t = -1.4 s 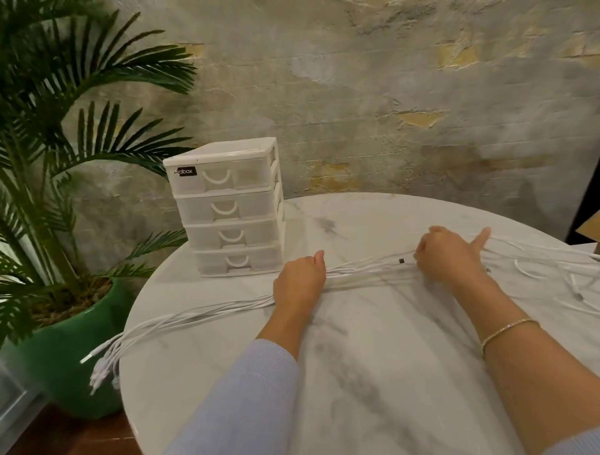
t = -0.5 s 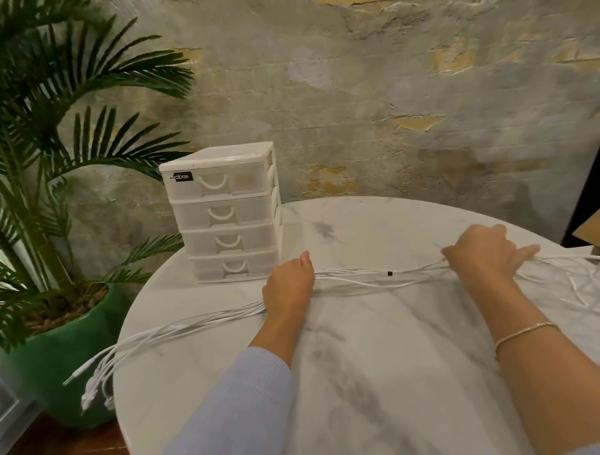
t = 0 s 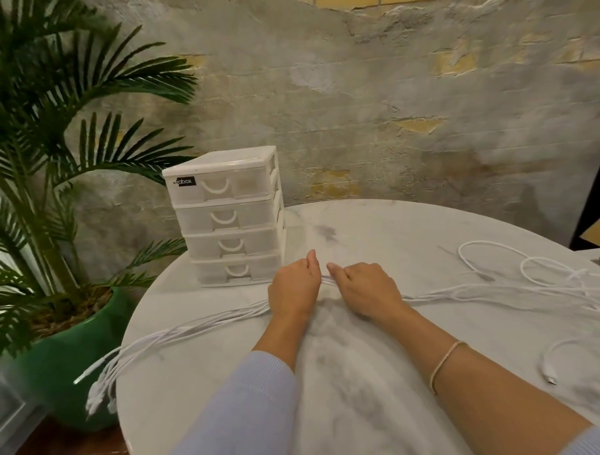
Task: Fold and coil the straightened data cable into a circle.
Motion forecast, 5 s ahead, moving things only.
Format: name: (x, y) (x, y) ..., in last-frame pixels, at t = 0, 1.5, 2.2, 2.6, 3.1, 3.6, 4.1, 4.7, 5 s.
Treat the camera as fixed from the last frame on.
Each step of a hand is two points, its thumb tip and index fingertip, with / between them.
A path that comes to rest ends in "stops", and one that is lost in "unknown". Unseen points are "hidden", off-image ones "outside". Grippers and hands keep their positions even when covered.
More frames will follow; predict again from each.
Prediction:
bundle of white data cables: (328, 281) (341, 303) (338, 303) (364, 289) (366, 279) (364, 272) (362, 271) stops
left hand: (310, 247)/(308, 273) (204, 292)/(193, 320) (239, 284)/(239, 288) (361, 253)/(358, 292) (332, 261)/(325, 287) (327, 263)/(321, 283) stops
right hand: (331, 260)/(346, 295) (362, 274)/(366, 280) (361, 276)/(362, 279) (364, 254)/(368, 268) (405, 257)/(427, 282) (417, 244)/(447, 250) (472, 241)/(462, 242) (582, 188)/(598, 175) (570, 207)/outside

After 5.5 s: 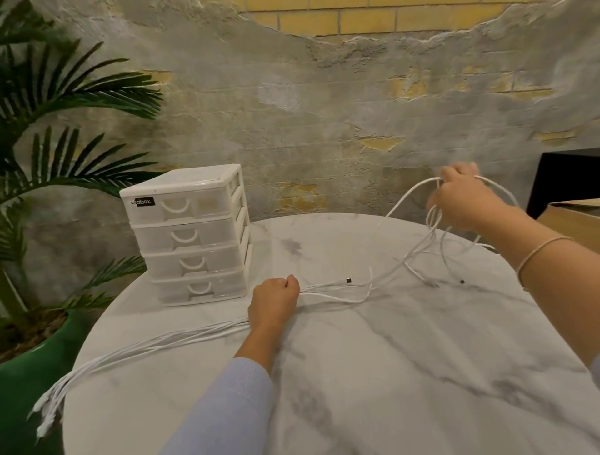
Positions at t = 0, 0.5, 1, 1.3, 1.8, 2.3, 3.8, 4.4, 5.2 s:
bundle of white data cables: (321, 290) (319, 286) (302, 274) (305, 247) (203, 141) (118, 116) (166, 168) (239, 150) (237, 136)
left hand: (285, 277)/(281, 301) (283, 275)/(280, 298) (260, 264)/(265, 293) (271, 226)/(268, 259) (141, 102)/(129, 133) outside/(5, 95) (128, 119)/(131, 155) (245, 100)/(225, 148) (203, 88)/(204, 99)
right hand: (436, 208)/(430, 200) (400, 230)/(410, 216) (356, 295)/(360, 284) (325, 274)/(329, 262) (342, 228)/(332, 244) (461, 266)/(453, 248) (181, 174)/(164, 208) (248, 161)/(227, 184) (335, 219)/(316, 257)

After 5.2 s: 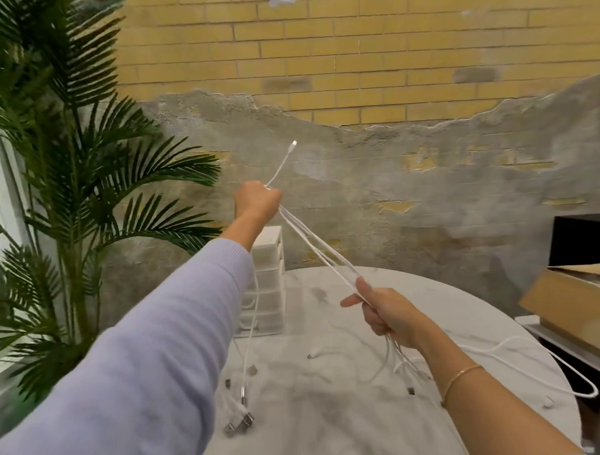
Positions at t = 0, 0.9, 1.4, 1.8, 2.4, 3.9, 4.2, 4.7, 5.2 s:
bundle of white data cables: (292, 220) (285, 210) (307, 196) (308, 198) (286, 220) (297, 222) (294, 220) (292, 222) (292, 215)
left hand: (274, 192)/(272, 197) (264, 180)/(265, 186) (309, 180)/(303, 193) (328, 185)/(311, 196) (278, 183)/(278, 204) (289, 176)/(284, 197) (283, 172)/(280, 191) (279, 174)/(276, 193) (284, 165)/(281, 185)
right hand: (355, 276)/(341, 302) (397, 337)/(406, 341) (307, 197)/(303, 204) (313, 197)/(301, 209) (316, 253)/(303, 261) (333, 281)/(337, 261) (321, 251)/(319, 267) (389, 320)/(376, 309) (390, 341)/(376, 311)

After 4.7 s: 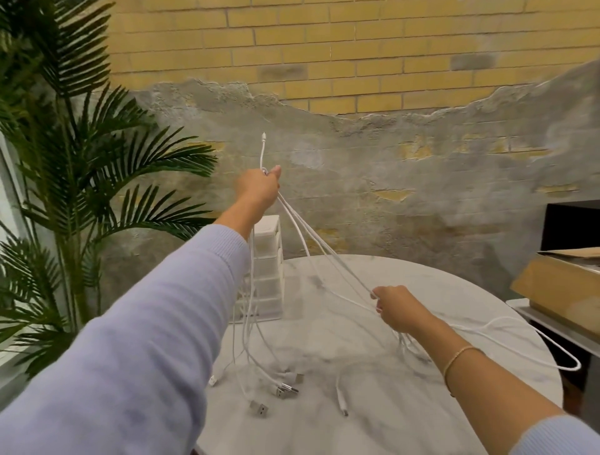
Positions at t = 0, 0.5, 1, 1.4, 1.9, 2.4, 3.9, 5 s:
bundle of white data cables: (291, 210) (290, 203) (289, 206) (294, 213) (294, 210) (294, 207) (314, 205) (300, 217)
left hand: (277, 162)/(274, 181) (282, 153)/(279, 173) (285, 164)/(284, 185) (284, 163)/(281, 186) (275, 168)/(273, 189) (275, 168)/(277, 189) (307, 187)/(306, 207) (295, 194)/(295, 212)
right hand: (385, 303)/(372, 294) (385, 322)/(373, 295) (290, 214)/(282, 225) (307, 224)/(302, 252) (383, 276)/(384, 296) (405, 266)/(412, 294) (314, 191)/(312, 213) (303, 211)/(320, 241)

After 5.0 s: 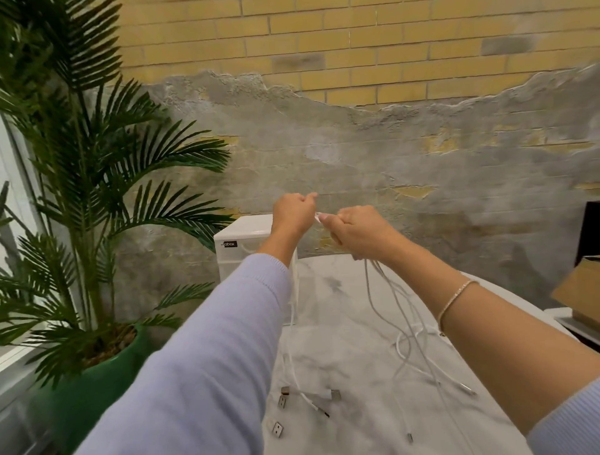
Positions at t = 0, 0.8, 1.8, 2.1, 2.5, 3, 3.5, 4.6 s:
bundle of white data cables: (318, 217) (347, 216) (317, 232) (317, 212) (313, 194) (347, 213) (362, 217) (390, 269)
left hand: (313, 191)/(312, 211) (349, 199)/(335, 227) (276, 206)/(273, 213) (272, 182)/(273, 196) (264, 162)/(261, 182) (332, 183)/(325, 207) (349, 204)/(348, 238) (289, 294)/(282, 312)
right hand: (322, 210)/(341, 244) (350, 207)/(355, 233) (446, 281)/(463, 305) (457, 246)/(454, 244) (434, 215)/(447, 188) (364, 177)/(355, 198) (361, 178)/(374, 211) (426, 229)/(440, 252)

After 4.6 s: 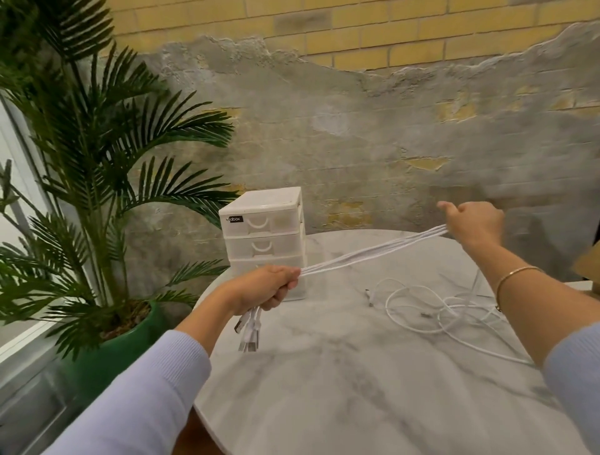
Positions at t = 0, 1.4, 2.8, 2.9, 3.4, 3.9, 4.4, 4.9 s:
bundle of white data cables: (403, 242) (376, 248) (336, 257) (336, 259) (360, 240) (366, 239) (370, 239) (371, 243)
left hand: (297, 268)/(291, 286) (293, 252)/(287, 271) (299, 225)/(297, 246) (304, 227)/(305, 249) (324, 272)/(333, 283) (309, 246)/(313, 260) (318, 243)/(328, 267) (353, 272)/(362, 283)
right hand: (442, 199)/(456, 224) (395, 225)/(408, 250) (300, 211)/(303, 235) (301, 214)/(304, 248) (336, 211)/(360, 240) (366, 207)/(374, 235) (364, 208)/(376, 243) (359, 217)/(379, 243)

